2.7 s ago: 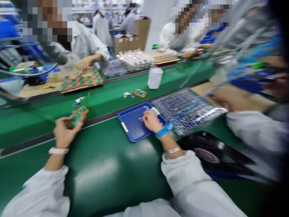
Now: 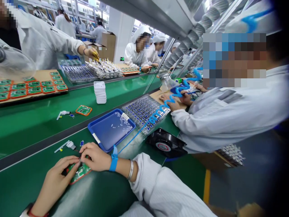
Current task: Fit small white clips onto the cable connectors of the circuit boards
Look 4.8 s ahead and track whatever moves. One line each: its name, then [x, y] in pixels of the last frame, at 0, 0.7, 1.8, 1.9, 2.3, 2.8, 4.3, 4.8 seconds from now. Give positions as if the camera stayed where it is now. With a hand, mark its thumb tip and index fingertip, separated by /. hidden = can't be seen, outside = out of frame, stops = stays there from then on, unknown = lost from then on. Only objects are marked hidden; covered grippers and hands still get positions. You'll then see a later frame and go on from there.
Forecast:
green circuit board with orange frame and cable: [79, 171] [78, 170] [73, 172] [74, 170] outside hidden hidden hidden
green circuit board with orange frame and cable: [84, 110] [84, 110] [84, 110] [84, 110] [84, 110] [31, 129] [85, 164] [84, 164]
left hand: [79, 166]/[79, 163] [80, 164]/[79, 165] [91, 172]/[84, 154] [92, 178]/[85, 153] [8, 136]/outside [39, 130]/[31, 139] [90, 177]/[82, 156] [80, 158]/[83, 156]
right hand: [81, 161]/[83, 163] [82, 159]/[83, 164] [87, 155]/[86, 160] [89, 151]/[88, 155] [106, 127]/[106, 127] [117, 121]/[117, 122] [117, 120]/[117, 122] [90, 148]/[90, 151]

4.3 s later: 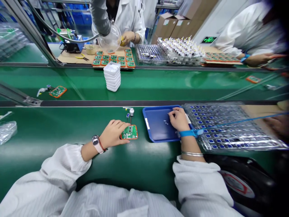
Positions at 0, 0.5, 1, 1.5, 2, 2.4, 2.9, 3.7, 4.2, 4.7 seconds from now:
green circuit board with orange frame and cable: [129, 133] [127, 132] [126, 133] [127, 133] [128, 132] [127, 132] [127, 133] [127, 92] [107, 88] [102, 88]
left hand: [131, 144]/[130, 126] [130, 126]/[132, 126] [129, 128]/[130, 130] [128, 127]/[128, 128] [129, 128]/[129, 127] [129, 125]/[130, 127] [129, 127]/[130, 130] [123, 97]/[121, 92] [108, 96]/[103, 87] [105, 92]/[101, 87]
right hand: [169, 114]/[168, 116] [140, 123]/[139, 126] [131, 128]/[131, 131] [138, 125]/[136, 128] [167, 118]/[168, 120] [143, 123]/[142, 126] [133, 127]/[133, 131] [179, 117]/[178, 116] [176, 108]/[175, 111] [179, 110]/[174, 111]

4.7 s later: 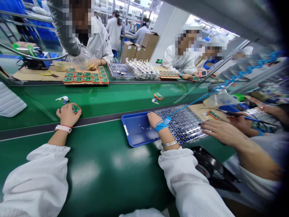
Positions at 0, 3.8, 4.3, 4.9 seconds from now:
green circuit board with orange frame and cable: [75, 109] hidden hidden outside

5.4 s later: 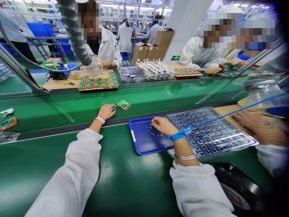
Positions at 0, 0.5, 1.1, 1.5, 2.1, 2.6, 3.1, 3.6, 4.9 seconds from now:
green circuit board with orange frame and cable: [124, 105] [101, 106] [104, 112] [112, 145] [108, 153] [108, 154] [107, 154] [107, 152] [102, 156]
left hand: [115, 111]/[115, 108] [107, 110]/[100, 106] [108, 116]/[103, 109] [114, 152]/[114, 139] [115, 140]/[117, 141] [113, 144]/[115, 146] [112, 145]/[114, 146] stops
right hand: [154, 124]/[152, 124] [156, 124]/[154, 127] [153, 123]/[155, 126] [156, 124]/[155, 127] [117, 140]/[118, 143] [117, 144]/[117, 147] [117, 144]/[117, 148] [155, 125]/[156, 128] [118, 144]/[118, 147]

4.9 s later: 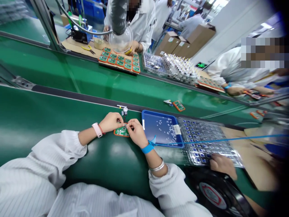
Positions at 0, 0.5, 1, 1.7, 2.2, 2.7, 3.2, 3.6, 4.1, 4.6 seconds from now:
green circuit board with orange frame and cable: [122, 131] [139, 104] [106, 86] [89, 85] stops
green circuit board with orange frame and cable: hidden hidden [143, 74] [126, 123] [124, 137] stops
left hand: [124, 125]/[123, 125] [127, 105]/[124, 96] [109, 91]/[105, 81] [126, 131]/[129, 117] [127, 131]/[127, 133] [125, 130]/[126, 131] [126, 130]/[128, 128] [128, 130]/[128, 131] [126, 131]/[127, 134] [125, 144]/[128, 130]
right hand: [127, 126]/[127, 129] [164, 121]/[163, 123] [163, 123]/[163, 125] [137, 125]/[136, 127] [130, 132]/[128, 135] [132, 131]/[130, 134] [162, 123]/[162, 126] [149, 125]/[148, 127] [130, 132]/[129, 135] [143, 127]/[141, 129]

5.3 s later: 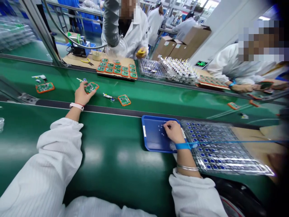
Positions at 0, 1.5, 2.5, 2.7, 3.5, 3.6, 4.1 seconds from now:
green circuit board with orange frame and cable: [92, 88] [59, 91] [59, 91] [59, 91] [59, 91] [59, 91] hidden
green circuit board with orange frame and cable: [124, 100] [123, 146] [125, 143] [125, 143] [125, 144] [124, 144] [124, 142]
left hand: [96, 91]/[87, 82] [125, 140]/[126, 142] [128, 151]/[129, 137] [127, 139]/[127, 136] [127, 138]/[127, 140] [127, 137]/[127, 140] [125, 146]/[125, 136]
right hand: [164, 125]/[164, 128] [128, 141]/[127, 143] [163, 128]/[164, 130] [160, 128]/[161, 131] [129, 139]/[129, 142] [130, 138]/[129, 142] [148, 135]/[146, 134]

